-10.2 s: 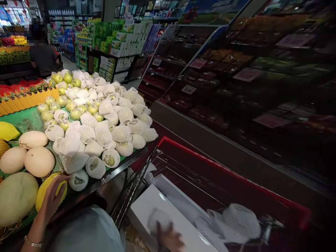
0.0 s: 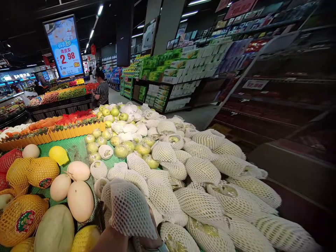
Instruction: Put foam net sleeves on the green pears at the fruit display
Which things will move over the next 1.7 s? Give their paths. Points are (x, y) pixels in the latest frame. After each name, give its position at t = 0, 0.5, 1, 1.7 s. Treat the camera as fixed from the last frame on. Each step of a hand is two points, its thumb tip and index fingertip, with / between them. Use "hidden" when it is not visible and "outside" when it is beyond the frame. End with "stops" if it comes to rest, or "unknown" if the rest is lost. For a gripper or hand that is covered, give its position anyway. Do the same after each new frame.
white foam net sleeve: (130, 209) (132, 213) (113, 218) (93, 184)
left hand: outside/(134, 217) (102, 214)/(104, 193) (99, 219)/(103, 200) (101, 189)/(88, 168)

